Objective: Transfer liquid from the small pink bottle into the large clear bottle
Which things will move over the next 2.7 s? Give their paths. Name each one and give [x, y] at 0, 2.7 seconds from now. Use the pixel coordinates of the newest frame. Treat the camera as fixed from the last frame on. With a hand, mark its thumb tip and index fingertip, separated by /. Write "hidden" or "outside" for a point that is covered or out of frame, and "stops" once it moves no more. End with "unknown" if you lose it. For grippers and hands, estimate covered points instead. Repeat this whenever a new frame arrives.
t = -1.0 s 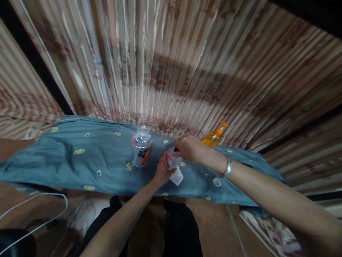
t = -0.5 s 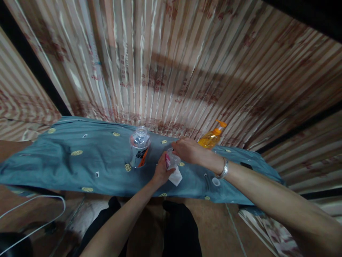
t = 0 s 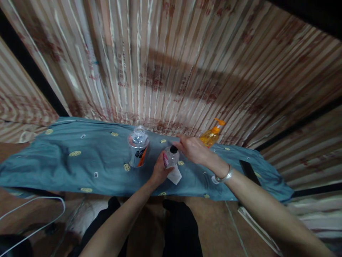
white tissue: [175, 176] [180, 155]
right hand: [176, 145]/[177, 140] [169, 169]/[161, 159]

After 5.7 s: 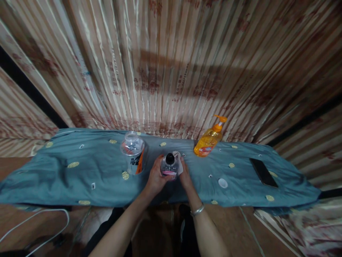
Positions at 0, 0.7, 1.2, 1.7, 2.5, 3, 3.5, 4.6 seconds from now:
small clear bottle with pink label: [169, 167] [160, 169] [159, 167] [165, 171] [152, 162] [170, 167] [205, 172] [210, 159]
black bottle cap: [170, 158] [161, 161] [157, 157] [163, 158] [152, 154] [171, 158] [214, 159] [220, 146]
white tissue: [178, 164] [164, 183] [182, 166] [176, 164] [166, 173] [166, 179] stops
left hand: [173, 175]/[167, 158] [166, 172]/[158, 158] [161, 164]/[158, 157] [170, 175]/[162, 161] [160, 166]/[149, 151] [172, 166]/[168, 155] [202, 185]/[199, 171] [198, 188]/[195, 176]
right hand: [179, 157]/[171, 158] [167, 167]/[162, 173] [186, 165]/[181, 163] [176, 159]/[167, 158] [165, 173]/[166, 169] [165, 175]/[183, 156] [195, 174]/[203, 170] [203, 164]/[218, 156]

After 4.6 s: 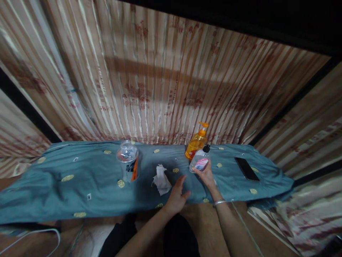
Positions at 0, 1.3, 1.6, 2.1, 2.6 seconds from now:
small clear bottle with pink label: [199, 161] [188, 165] stops
large clear bottle with orange label: [129, 162] [124, 160] [127, 161] [125, 174] [123, 175]
white bottle cap: hidden [138, 151] [135, 148] [142, 163] [137, 162]
left hand: [190, 189]/[188, 178] [132, 159]/[127, 153] [137, 163]/[130, 154] [139, 174]/[131, 162] [138, 175]/[130, 163]
right hand: [194, 167]/[208, 159] [141, 155]/[140, 144] [142, 152]/[135, 142] [145, 167]/[139, 162] [135, 165]/[144, 159]

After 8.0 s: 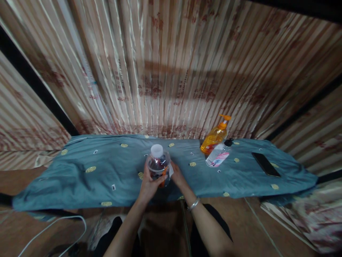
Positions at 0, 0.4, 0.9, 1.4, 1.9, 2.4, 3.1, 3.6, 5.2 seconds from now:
large clear bottle with orange label: [159, 167] [163, 162] [154, 157] [162, 163] [168, 168] [165, 170] [150, 163] [134, 155] [140, 153]
white bottle cap: [157, 151] [161, 145] [142, 136] [157, 145] [171, 153] [162, 159] [137, 150] [131, 140] [136, 136]
white tissue: [171, 169] [174, 151] [167, 173] [167, 173] [168, 147] [167, 153] [162, 180] [187, 162] [185, 185]
left hand: [167, 174]/[152, 155] [170, 170]/[154, 153] [163, 161]/[149, 150] unknown
right hand: [164, 163]/[162, 163] [173, 148]/[165, 153] [164, 160]/[156, 162] [168, 163]/[164, 162] [170, 143]/[168, 149] [164, 152]/[166, 156] [164, 167]/[160, 175] [187, 164]/[187, 160] [192, 194]/[179, 187]

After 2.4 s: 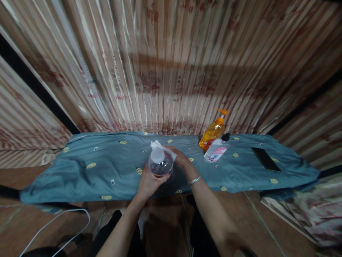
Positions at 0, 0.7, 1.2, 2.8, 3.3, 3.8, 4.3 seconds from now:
large clear bottle with orange label: [161, 165] [146, 158] [131, 151] [137, 149] stops
white bottle cap: [157, 155] [134, 146] [128, 137] [133, 133] stops
white tissue: [163, 148] [160, 176] [185, 158] [183, 180] [158, 167] [190, 172] [155, 178]
left hand: [169, 173]/[161, 163] [152, 162]/[143, 156] [141, 156]/[127, 150] [139, 155]/[132, 149] [139, 157]/[132, 151] [129, 163]/[123, 157] [142, 185]/[141, 180]
right hand: [160, 148]/[162, 152] [161, 162]/[157, 170] [184, 159]/[185, 155] [189, 188]/[176, 182] [162, 169]/[158, 163] [199, 175]/[188, 169] [157, 180]/[151, 173]

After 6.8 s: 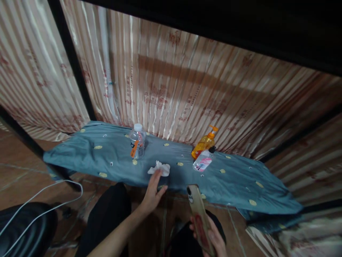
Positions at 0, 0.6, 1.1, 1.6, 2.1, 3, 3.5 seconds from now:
smartphone: [200, 218] [144, 211] [138, 190] [155, 156] [158, 162] stops
left hand: [167, 184]/[164, 173] [127, 208]/[140, 194] [122, 180]/[138, 178] [147, 148]/[152, 149] [150, 154]/[157, 161] [151, 153]/[158, 159] [150, 155]/[156, 156]
right hand: [211, 226]/[200, 215] [155, 233]/[164, 206] [142, 201]/[147, 186] [149, 170]/[154, 155] [159, 169]/[157, 163] [154, 170]/[156, 163] [164, 166]/[161, 162]

